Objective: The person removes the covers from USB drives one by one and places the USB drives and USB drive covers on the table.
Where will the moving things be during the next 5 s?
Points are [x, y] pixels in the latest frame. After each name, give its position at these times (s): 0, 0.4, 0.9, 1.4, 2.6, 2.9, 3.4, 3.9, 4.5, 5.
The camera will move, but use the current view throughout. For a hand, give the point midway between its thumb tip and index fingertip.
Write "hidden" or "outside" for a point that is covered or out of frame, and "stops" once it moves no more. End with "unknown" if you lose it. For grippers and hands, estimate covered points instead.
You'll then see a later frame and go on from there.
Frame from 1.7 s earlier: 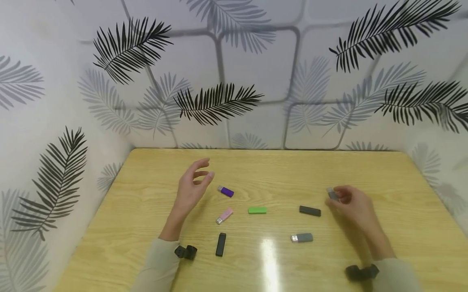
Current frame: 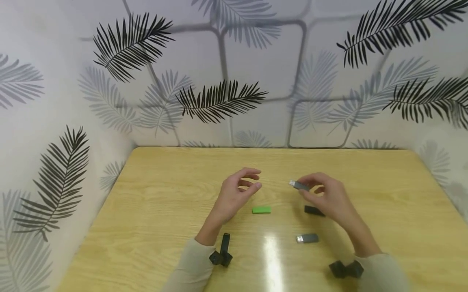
gray USB drive: [301, 186] [285, 185] [278, 185] [277, 189] [277, 192] [289, 187] [300, 182] [298, 180] [292, 164] [281, 157]
clear USB cap: [292, 183] [278, 182] [269, 183] [269, 187] [267, 191] [253, 183] [239, 176] [241, 180] [238, 160] [249, 158]
left hand: [260, 176] [267, 176] [270, 181] [270, 185] [269, 188] [255, 180] [242, 172] [244, 175] [241, 160] [252, 156]
right hand: [295, 184] [282, 183] [275, 184] [275, 187] [277, 191] [288, 186] [299, 182] [297, 179] [292, 164] [282, 157]

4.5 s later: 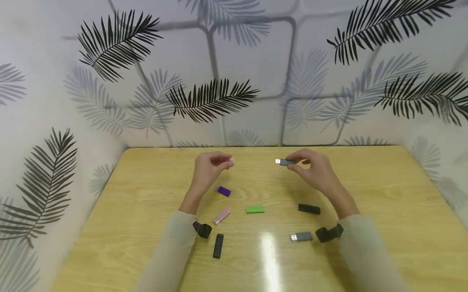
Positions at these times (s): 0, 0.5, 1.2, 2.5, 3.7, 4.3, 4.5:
gray USB drive: [284, 162] [274, 156] [266, 160] stops
clear USB cap: [231, 160] [243, 157] [245, 160] [247, 160] stops
left hand: [234, 159] [245, 155] [247, 159] [249, 156] [239, 164] [226, 180] [224, 185]
right hand: [285, 162] [275, 155] [268, 159] [269, 157] [275, 161] [275, 169] [273, 171]

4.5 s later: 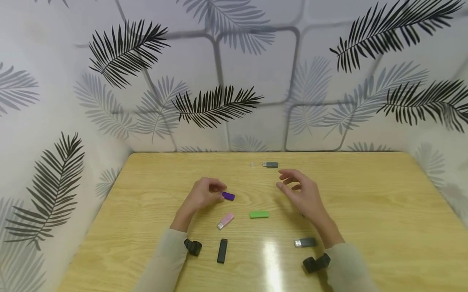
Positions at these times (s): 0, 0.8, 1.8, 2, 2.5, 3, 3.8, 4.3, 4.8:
purple USB drive: [228, 196] [236, 196] [251, 198] [252, 198] [256, 198] [270, 191] [282, 185] stops
clear USB cap: [222, 194] [228, 199] [242, 199] [242, 198] [245, 199] [237, 193] [233, 190] [235, 192] [238, 193]
left hand: [227, 189] [232, 195] [246, 195] [247, 195] [251, 197] [242, 190] [237, 187] [239, 190] [241, 190]
right hand: [276, 176] [256, 189] [254, 196] [255, 195] [255, 196] [268, 190] [280, 183] stops

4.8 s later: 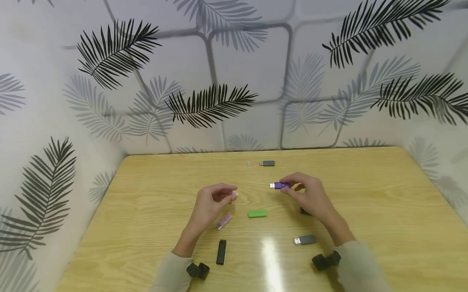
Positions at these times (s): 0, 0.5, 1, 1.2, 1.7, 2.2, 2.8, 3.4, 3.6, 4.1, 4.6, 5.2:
purple USB drive: [281, 186] [281, 186] [280, 183] [278, 180] [273, 176] [270, 175] stops
clear USB cap: [235, 193] [241, 194] [241, 190] [241, 184] [244, 178] [247, 175] stops
left hand: [238, 190] [244, 191] [244, 186] [244, 182] [247, 175] [248, 172] [251, 171] [250, 170] [249, 170] [243, 173] [240, 176] [249, 183]
right hand: [279, 183] [279, 183] [277, 181] [276, 179] [272, 174] [269, 173] [268, 171] [269, 168] [270, 167] [272, 171] [278, 181] [295, 196]

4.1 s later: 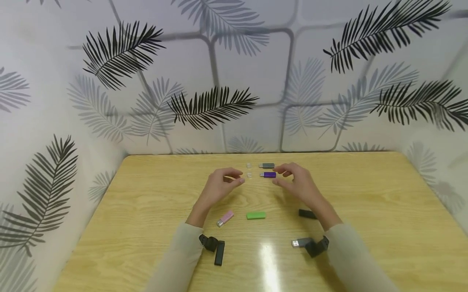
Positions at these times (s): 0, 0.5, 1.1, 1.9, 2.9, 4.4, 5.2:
black USB drive: [309, 214] [309, 214] [309, 214] [310, 216] [306, 219] [281, 200] [269, 191]
black USB cap: [301, 213] [301, 213] [301, 213] [302, 214] [297, 216] [270, 199] [258, 191]
left hand: [243, 175] [240, 178] [249, 184] [263, 196] [284, 208] [272, 197] [260, 190]
right hand: [272, 173] [278, 183] [294, 198] [306, 213] [301, 216] [278, 199] [269, 191]

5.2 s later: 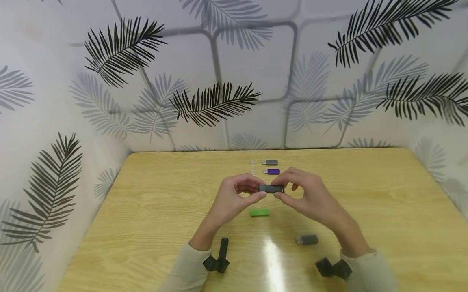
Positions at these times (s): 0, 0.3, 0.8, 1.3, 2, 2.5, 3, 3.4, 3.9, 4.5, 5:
black USB drive: [273, 188] [273, 190] [275, 190] [275, 190] [303, 175] [302, 172] [294, 175] [291, 179] [283, 178] [276, 181] [275, 180]
black USB cap: [261, 188] [262, 189] [264, 190] [263, 190] [229, 172] [236, 175] [242, 182] [243, 182] [248, 179] [252, 181] [253, 181]
left hand: [264, 187] [263, 188] [265, 188] [264, 189] [233, 171] [238, 174] [244, 180] [245, 180] [249, 178] [252, 179] [253, 178]
right hand: [272, 188] [271, 189] [274, 189] [275, 190] [301, 176] [299, 173] [293, 175] [289, 177] [282, 176] [275, 179] [274, 178]

